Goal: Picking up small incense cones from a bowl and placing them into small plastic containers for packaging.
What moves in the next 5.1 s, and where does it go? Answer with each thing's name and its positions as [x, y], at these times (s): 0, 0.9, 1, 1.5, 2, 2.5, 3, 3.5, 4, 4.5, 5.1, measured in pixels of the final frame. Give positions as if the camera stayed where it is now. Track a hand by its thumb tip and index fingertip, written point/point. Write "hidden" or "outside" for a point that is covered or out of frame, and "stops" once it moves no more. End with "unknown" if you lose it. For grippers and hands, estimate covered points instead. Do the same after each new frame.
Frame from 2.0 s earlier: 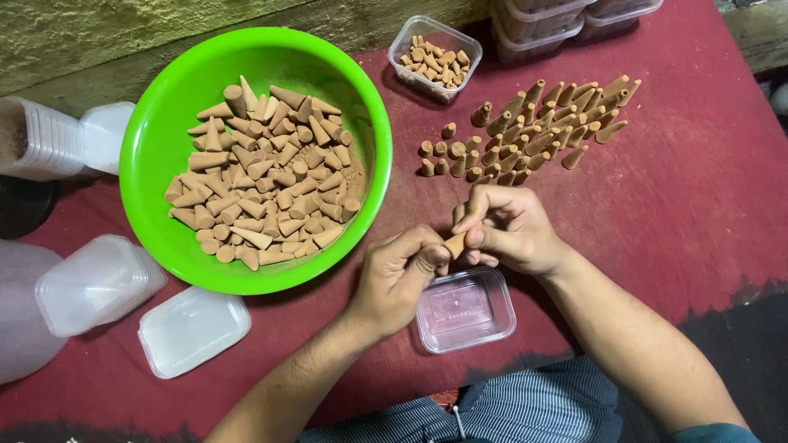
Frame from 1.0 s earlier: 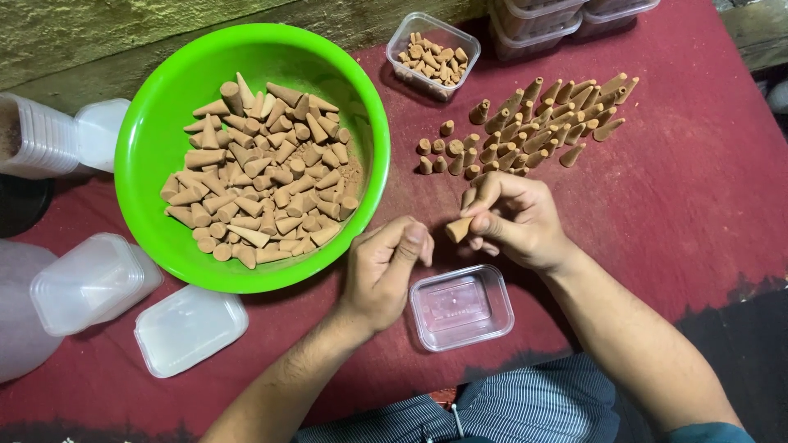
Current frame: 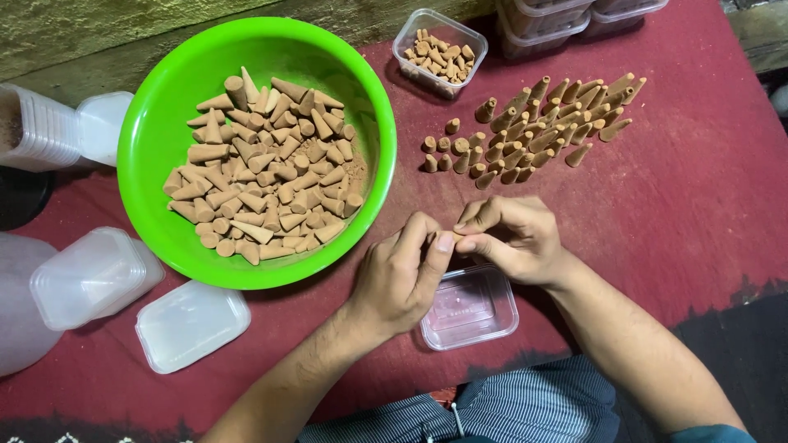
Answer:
tan incense cone: [456, 236] [429, 241] [427, 240] [418, 240] hidden hidden hidden [303, 146] hidden hidden [477, 277]
left hand: [446, 238]/[439, 249] [411, 221]/[450, 244] [404, 224]/[443, 245] [416, 253]/[423, 223] [253, 182]/[257, 177] [234, 160]/[241, 166] [200, 139]/[258, 180] [210, 144]/[228, 134] [263, 165]/[263, 177] [382, 314]/[411, 304] [379, 292]/[400, 287]
right hand: [452, 238]/[459, 236] [479, 205]/[463, 216] [475, 211]/[469, 202] [436, 241]/[426, 235] [297, 160]/[309, 163] [280, 143]/[294, 149] [259, 152]/[247, 142] [309, 164]/[305, 142] [321, 178]/[319, 169] [467, 226]/[458, 223] [498, 286]/[488, 294]

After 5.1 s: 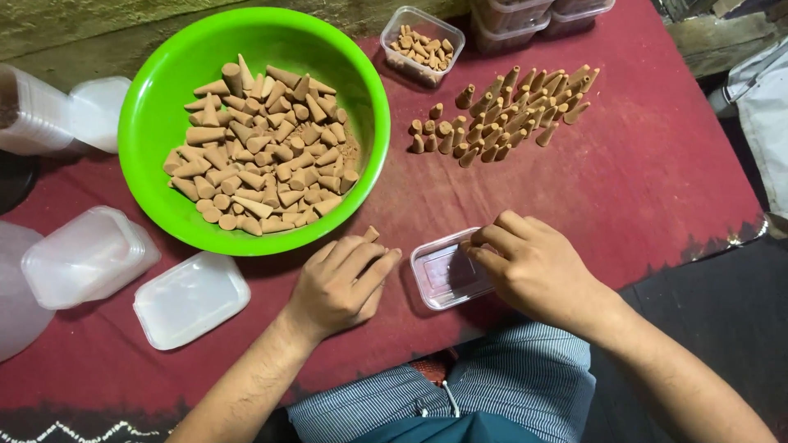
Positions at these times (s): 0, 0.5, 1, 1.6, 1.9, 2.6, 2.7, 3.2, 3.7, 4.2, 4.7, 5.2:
tan incense cone: [382, 257] [382, 257] [382, 257] [391, 246] [370, 163] [322, 46] [325, 49] [327, 66] [323, 63] [318, 59] [314, 54] [343, 69]
left hand: [381, 258]/[399, 253] [370, 255]/[384, 253] [393, 266]/[376, 259] [386, 254]/[383, 248] [357, 173]/[361, 166] [311, 14]/outside [317, 20]/[308, 14] outside/[301, 32] outside/[322, 60] outside/[318, 90] outside/[306, 84] [310, 6]/[355, 82]
right hand: [486, 250]/[478, 259] [484, 244]/[477, 254] [501, 224]/[492, 221] [439, 239]/[427, 229] [372, 166]/[363, 151] [330, 31]/[331, 32] [334, 34]/[336, 37] [325, 67]/[334, 54] [313, 61]/[323, 47] [306, 67]/[326, 59] [312, 66]/[319, 46] [342, 71]/[342, 47]

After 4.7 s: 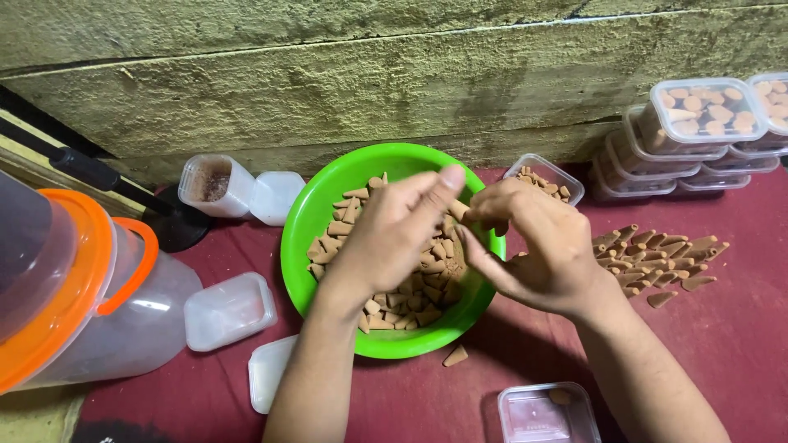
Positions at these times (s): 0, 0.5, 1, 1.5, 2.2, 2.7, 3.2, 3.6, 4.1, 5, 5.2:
tan incense cone: [459, 210] [480, 223] [471, 209] [446, 221] [433, 211] [431, 221] [437, 217] [395, 168] [404, 169] [435, 197] [441, 203]
left hand: [451, 174]/[449, 235] [473, 187]/[491, 241] [469, 169]/[504, 215] [451, 181]/[436, 235] [433, 179]/[428, 224] [429, 184]/[423, 230] [432, 184]/[425, 226] [378, 137]/[401, 185] [389, 149]/[402, 177] [454, 187]/[451, 194] [453, 190]/[455, 201]
right hand: [462, 228]/[473, 218] [484, 235]/[489, 217] [481, 202]/[472, 193] [447, 232]/[454, 219] [438, 219]/[433, 195] [452, 225]/[460, 238] [437, 219]/[432, 231] [496, 319]/[445, 196] [443, 220]/[449, 242] [472, 189]/[475, 192] [463, 205]/[472, 203]

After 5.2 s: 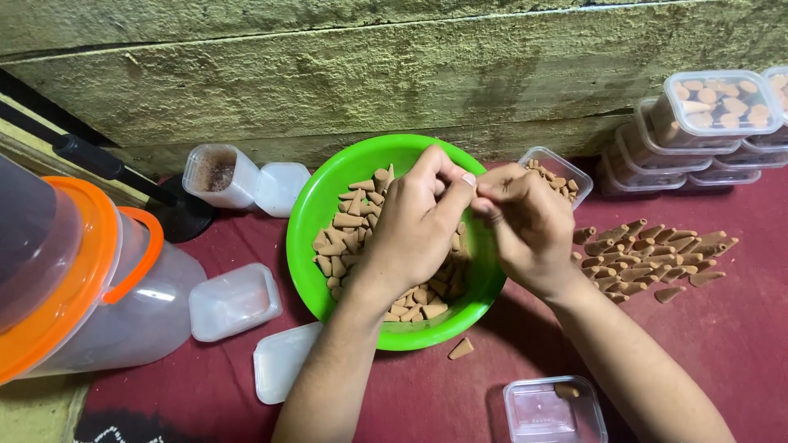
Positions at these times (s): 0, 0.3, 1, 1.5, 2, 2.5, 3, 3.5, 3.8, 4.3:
tan incense cone: [450, 195] [459, 203] [469, 180] [477, 205] [470, 196] [466, 197] [462, 199] [462, 203] [462, 206] [577, 257]
left hand: [464, 181]/[466, 192] [444, 186]/[455, 173] [422, 135]/[437, 128] [467, 178]/[464, 201] [446, 152]/[452, 172] [480, 177]/[460, 214] [429, 137]/[433, 176] [475, 171]/[461, 205] [415, 128]/[421, 190] [443, 137]/[435, 169]
right hand: [473, 197]/[483, 196] [473, 218]/[465, 213] [478, 184]/[490, 176] [481, 210]/[494, 208] [482, 207]/[495, 196] [497, 205]/[500, 202] [467, 212]/[480, 208] [484, 204]/[489, 200] [467, 224]/[480, 212] [596, 268]/[612, 239]

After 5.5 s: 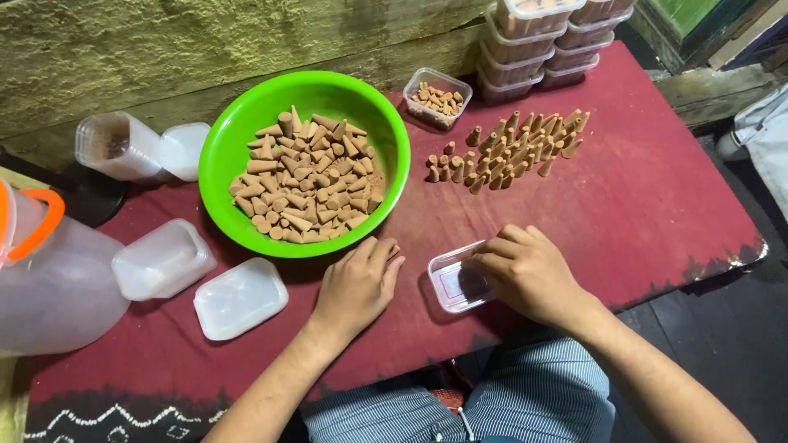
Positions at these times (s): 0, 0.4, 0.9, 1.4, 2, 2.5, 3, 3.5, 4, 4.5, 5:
tan incense cone: [394, 249] [396, 252] [377, 190] [344, 177] [301, 162] [293, 163] [278, 172] [264, 180] [285, 178] [306, 177] [301, 176]
left hand: [401, 261]/[394, 248] [400, 262]/[390, 250] [387, 197]/[379, 195] [306, 155]/[319, 170] [262, 163]/[281, 173] [278, 166]/[296, 151] [268, 170]/[295, 193] [221, 163]/[284, 188] [268, 167]/[296, 183] [281, 184]/[297, 171] [288, 169]/[302, 168]
right hand: [480, 262]/[478, 267] [497, 274]/[492, 267] [386, 185]/[387, 184] [329, 158]/[337, 156] [310, 174]/[309, 160] [286, 168]/[284, 152] [296, 188]/[295, 190] [311, 179]/[325, 178] [287, 189]/[279, 176] [321, 188]/[323, 177] [329, 198]/[333, 214]

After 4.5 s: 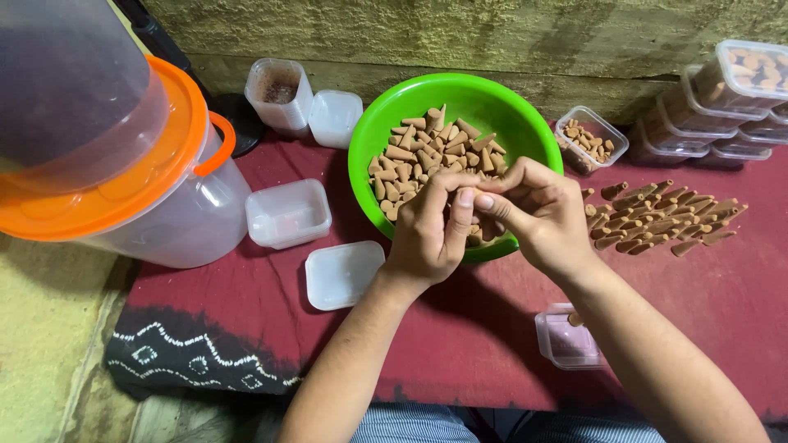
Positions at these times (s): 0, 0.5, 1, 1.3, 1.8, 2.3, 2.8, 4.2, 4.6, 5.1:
tan incense cone: [478, 188] [475, 187] [473, 185] [478, 195] hidden hidden hidden hidden [463, 180] [474, 182]
left hand: [463, 190]/[477, 181] [460, 175]/[469, 177] [482, 187]/[487, 177] [487, 199]/[488, 189] [481, 206]/[480, 190] [447, 182]/[463, 230] [449, 192]/[476, 232] [483, 192]/[474, 183] [467, 191]/[463, 187] [474, 195]/[464, 197]
right hand: [477, 201]/[481, 192] [481, 214]/[476, 230] [481, 196]/[484, 189] [499, 182]/[496, 189] [485, 192]/[487, 199] [459, 219]/[458, 215] [473, 212]/[462, 206] [477, 171]/[480, 180] [456, 188]/[463, 181] [473, 178]/[469, 159]

